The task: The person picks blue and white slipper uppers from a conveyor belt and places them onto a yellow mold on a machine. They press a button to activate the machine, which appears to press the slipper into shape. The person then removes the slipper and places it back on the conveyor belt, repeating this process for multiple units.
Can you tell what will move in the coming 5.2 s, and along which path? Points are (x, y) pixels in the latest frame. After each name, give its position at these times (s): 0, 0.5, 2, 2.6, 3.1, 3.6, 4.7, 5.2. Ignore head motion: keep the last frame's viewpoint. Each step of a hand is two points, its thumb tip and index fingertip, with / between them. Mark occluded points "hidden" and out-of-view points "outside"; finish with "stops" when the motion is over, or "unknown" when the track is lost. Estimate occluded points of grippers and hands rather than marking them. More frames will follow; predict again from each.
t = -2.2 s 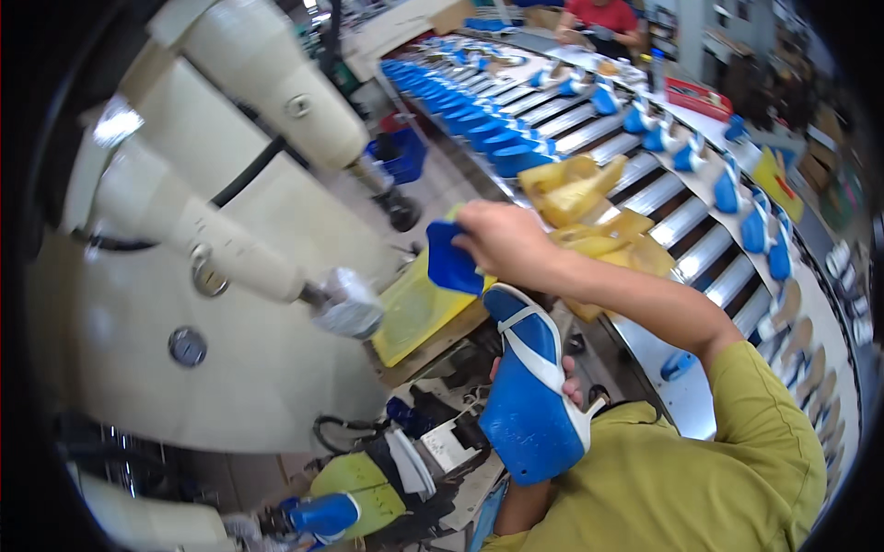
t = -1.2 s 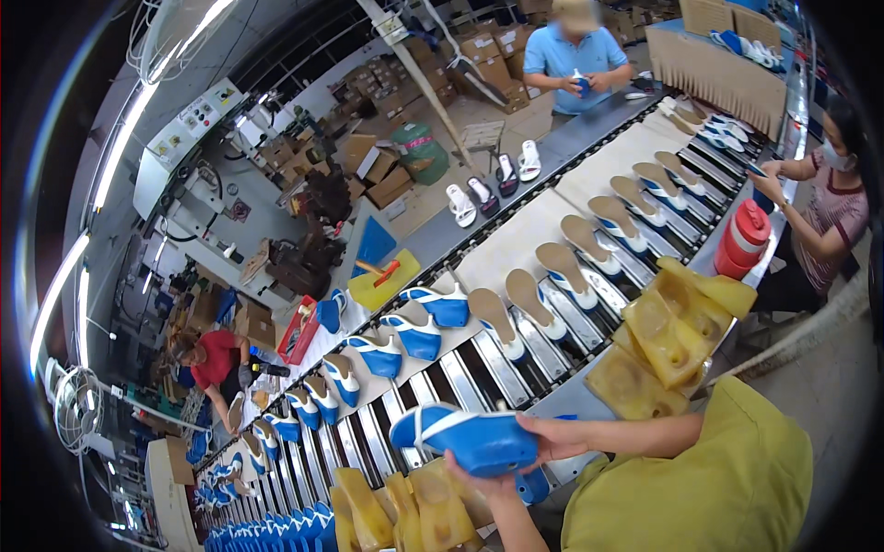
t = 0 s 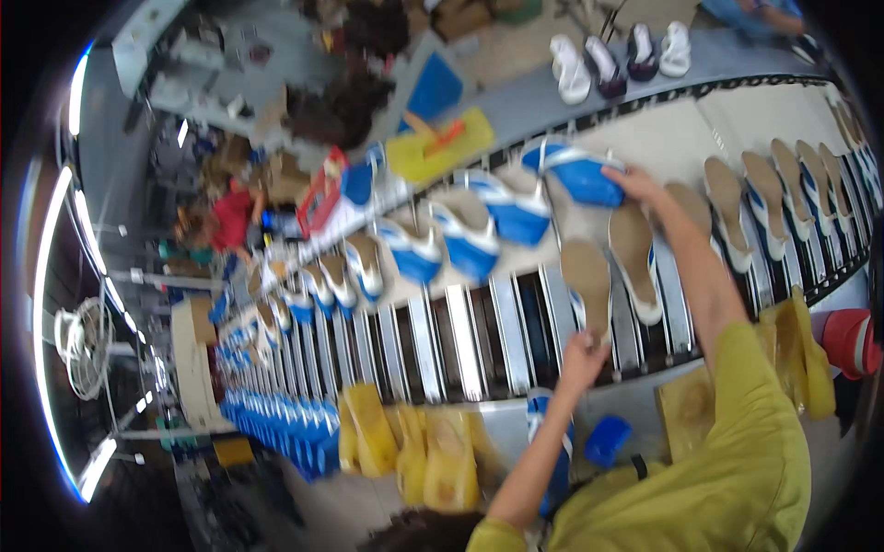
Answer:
white-strap sandal on blue last: (580, 174) (569, 191) stops
white-strap sandal on blue last: (550, 448) (555, 442) outside outside outside outside outside outside
white-strap sandal on blue last: (587, 287) (562, 316) stops
blue plastic toe cover: (606, 440) (606, 440) outside outside outside stops
left hand: (603, 340)/(593, 326) (535, 435)/(549, 438) outside outside outside outside outside (564, 514)/(555, 513)
right hand: (602, 170)/(609, 168) (604, 317)/(604, 312) outside outside outside outside outside outside

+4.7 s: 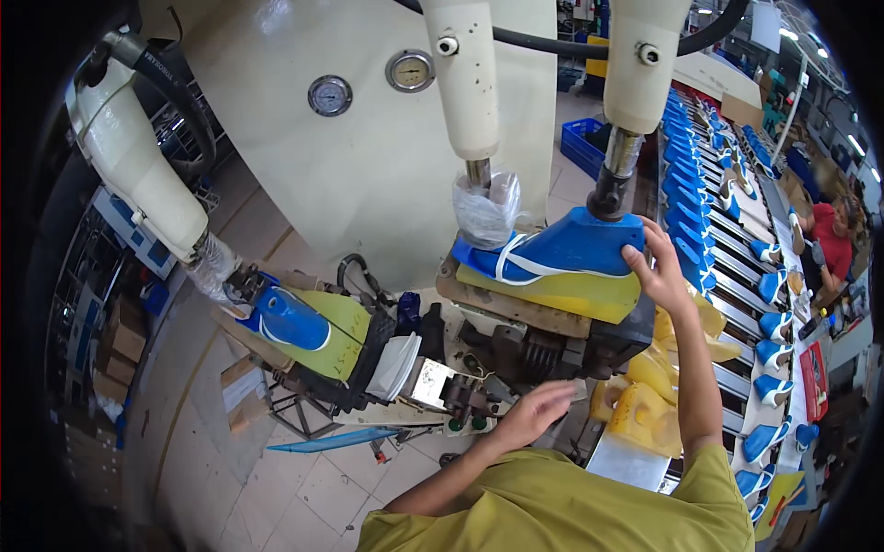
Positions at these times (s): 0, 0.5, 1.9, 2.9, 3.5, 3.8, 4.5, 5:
white-strap sandal on blue last: (290, 320) (290, 320) (294, 315) (280, 412) (471, 478) (562, 480) outside outside
blue plastic toe cover: (251, 310) (251, 310) (241, 318) (245, 343) (722, 467) (597, 506) (589, 528) (589, 528)
left hand: (563, 401)/(572, 388) (485, 439)/(485, 424) (366, 377)/(356, 362) (284, 383)/(322, 388) (499, 416)/(527, 470) (602, 437)/(602, 477) (644, 525)/(650, 513) (612, 496)/(619, 492)
right hand: (625, 250)/(627, 226) (635, 255)/(629, 240) (304, 324)/(309, 302) (279, 466)/(280, 442) (746, 476)/(748, 470) (611, 512)/(606, 517) outside outside

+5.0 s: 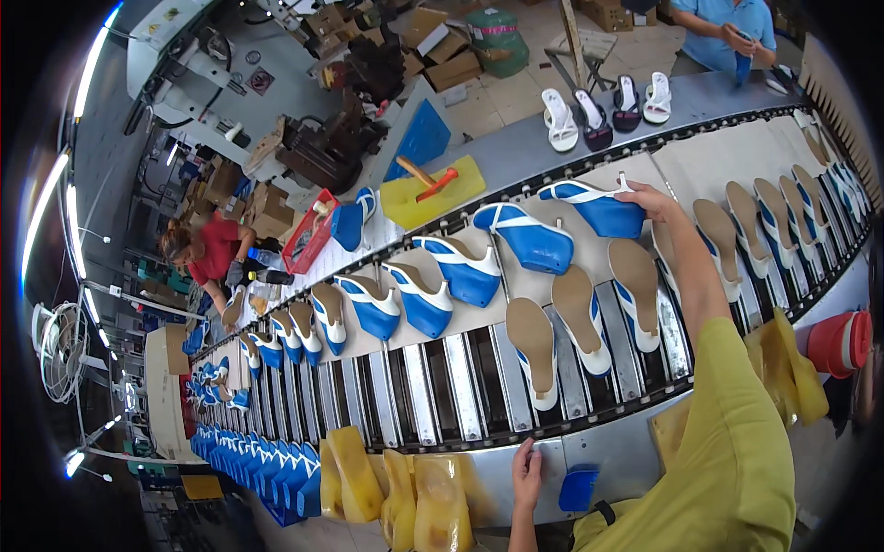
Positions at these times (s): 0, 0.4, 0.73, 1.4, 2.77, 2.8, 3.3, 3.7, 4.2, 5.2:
white-strap sandal on blue last: (601, 208) (585, 220) (572, 218) (561, 237) (561, 237) (561, 237) (561, 237) (561, 237) (561, 237) hidden
white-strap sandal on blue last: (533, 351) (533, 351) (533, 351) (530, 350) (516, 489) (518, 488) (526, 477) (523, 480) outside hidden
white-strap sandal on blue last: (581, 317) (581, 317) (581, 317) (581, 317) (634, 414) (635, 419) (644, 416) (650, 411) (650, 411) hidden
blue plastic toe cover: (579, 487) (579, 487) (579, 487) (579, 487) (579, 487) (579, 487) (579, 487) (579, 487) (550, 474) hidden
left hand: (538, 453)/(532, 440) (537, 447)/(535, 436) (535, 444)/(530, 434) (553, 407)/(522, 402) (522, 511)/(545, 496) (525, 511)/(549, 496) (518, 484)/(523, 478) (507, 465)/(528, 455) (489, 543)/(525, 517) unknown
right hand: (614, 189)/(614, 183) (611, 214)/(620, 220) (571, 210)/(576, 186) (563, 272)/(574, 243) (627, 377)/(620, 383) (625, 384)/(620, 389) (627, 393)/(618, 392) (641, 391)/(640, 360) (556, 451)/(548, 442) unknown

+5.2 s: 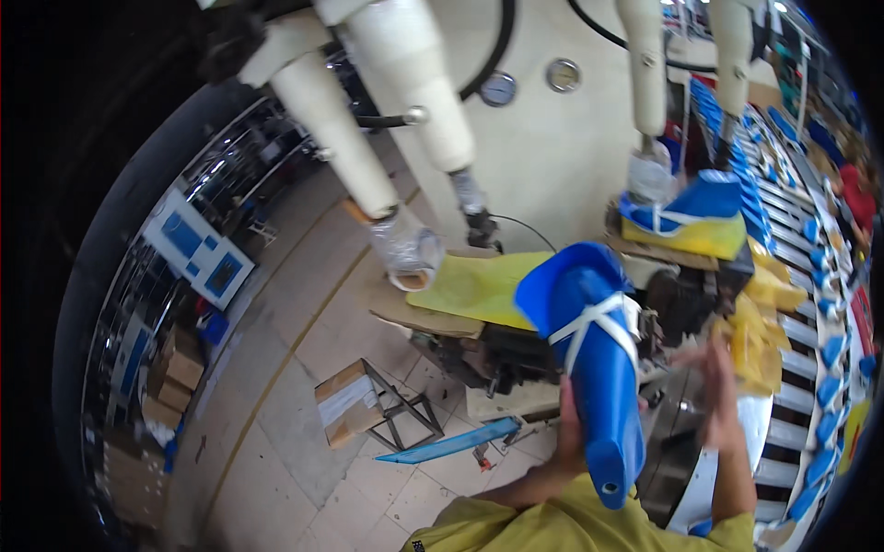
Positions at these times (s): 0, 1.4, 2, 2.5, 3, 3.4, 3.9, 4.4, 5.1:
white-strap sandal on blue last: (601, 373) (499, 274) (501, 275) (504, 279) (515, 282) (524, 280) (495, 277) (488, 277) (482, 273)
blue plastic toe cover: (564, 280) (435, 286) (433, 282) (433, 282) (440, 280) (446, 281) (427, 288) (425, 282) (419, 280)
left hand: (560, 378)/(629, 371) (404, 287)/(411, 285) (402, 292)/(410, 292) (406, 290)/(415, 287) (406, 292)/(415, 289) (402, 287)/(414, 283) (374, 280)/(401, 274) (379, 297)/(387, 288) (609, 411)/(611, 382)
right hand: (685, 448)/(711, 331) (530, 284)/(533, 257) (542, 284)/(539, 256) (545, 289)/(543, 258) (560, 289)/(562, 272) (599, 266)/(591, 249) (571, 256)/(557, 245) (545, 266)/(545, 249) (529, 268)/(534, 260)

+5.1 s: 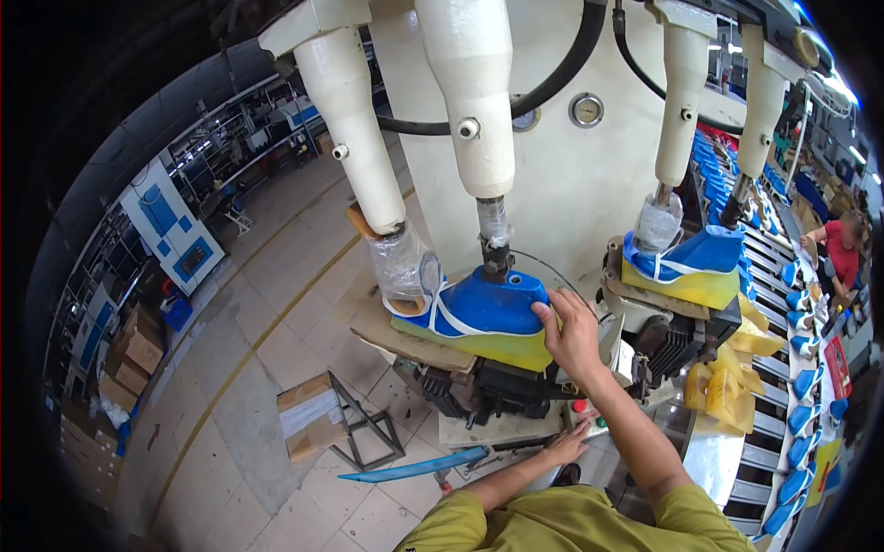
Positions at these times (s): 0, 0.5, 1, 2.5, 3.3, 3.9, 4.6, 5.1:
white-strap sandal on blue last: (698, 253) (698, 253) (698, 253) (694, 346) (735, 436) (771, 537) (779, 539) (780, 531)
white-strap sandal on blue last: hidden hidden (745, 542) (745, 542) (745, 542) (745, 542) (732, 531) (740, 487)
blue plastic toe cover: (639, 257) (639, 257) (639, 257) (636, 281) (699, 485) (705, 491) stops
left hand: (586, 447)/(590, 419) (596, 452)/(600, 430) (641, 444)/(649, 430) (671, 312)/(709, 332) (745, 408)/(746, 437) (743, 527)/(740, 523) (730, 524)/(728, 522) (746, 451)/(736, 467)
right hand: (538, 305)/(543, 297) (541, 295)/(549, 286) (711, 307)/(718, 292) (647, 263)/(652, 262) (707, 485)/(714, 496) outside unknown

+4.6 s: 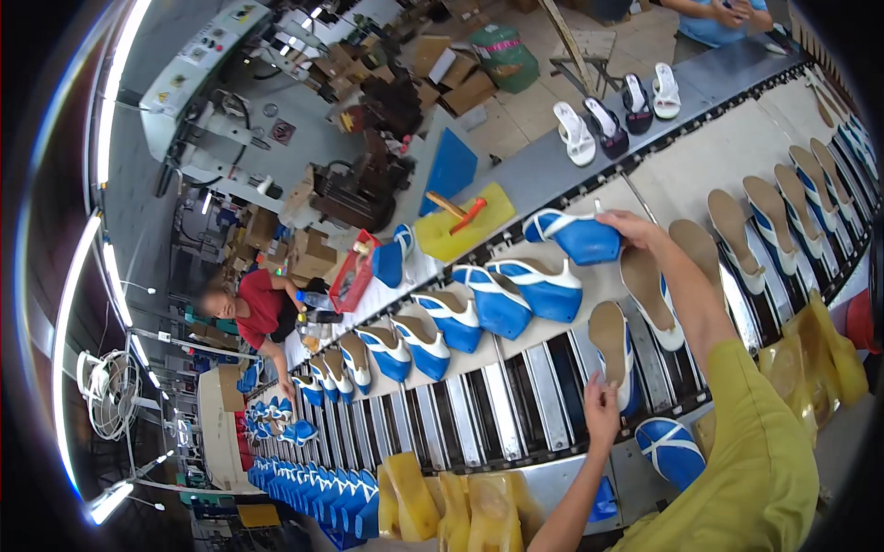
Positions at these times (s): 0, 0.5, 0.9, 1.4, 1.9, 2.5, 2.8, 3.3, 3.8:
white-strap sandal on blue last: (613, 355) (570, 441) (551, 488) stops
white-strap sandal on blue last: (649, 295) (649, 295) (653, 292) (679, 286) (551, 518) outside outside outside outside
blue plastic toe cover: (602, 500) (602, 500) (602, 500) (602, 500) (598, 492) (593, 484) outside outside outside
left hand: (611, 383)/(608, 378) (526, 472)/(549, 460) (551, 515)/(554, 504) (578, 530)/(597, 518) (532, 490)/(565, 472) outside/(514, 551) outside outside outside
right hand: (596, 215)/(594, 217) (624, 258)/(629, 228) (650, 308)/(657, 254) (682, 262)/(699, 213) (574, 484)/(592, 462) (598, 474)/(591, 462) outside outside outside

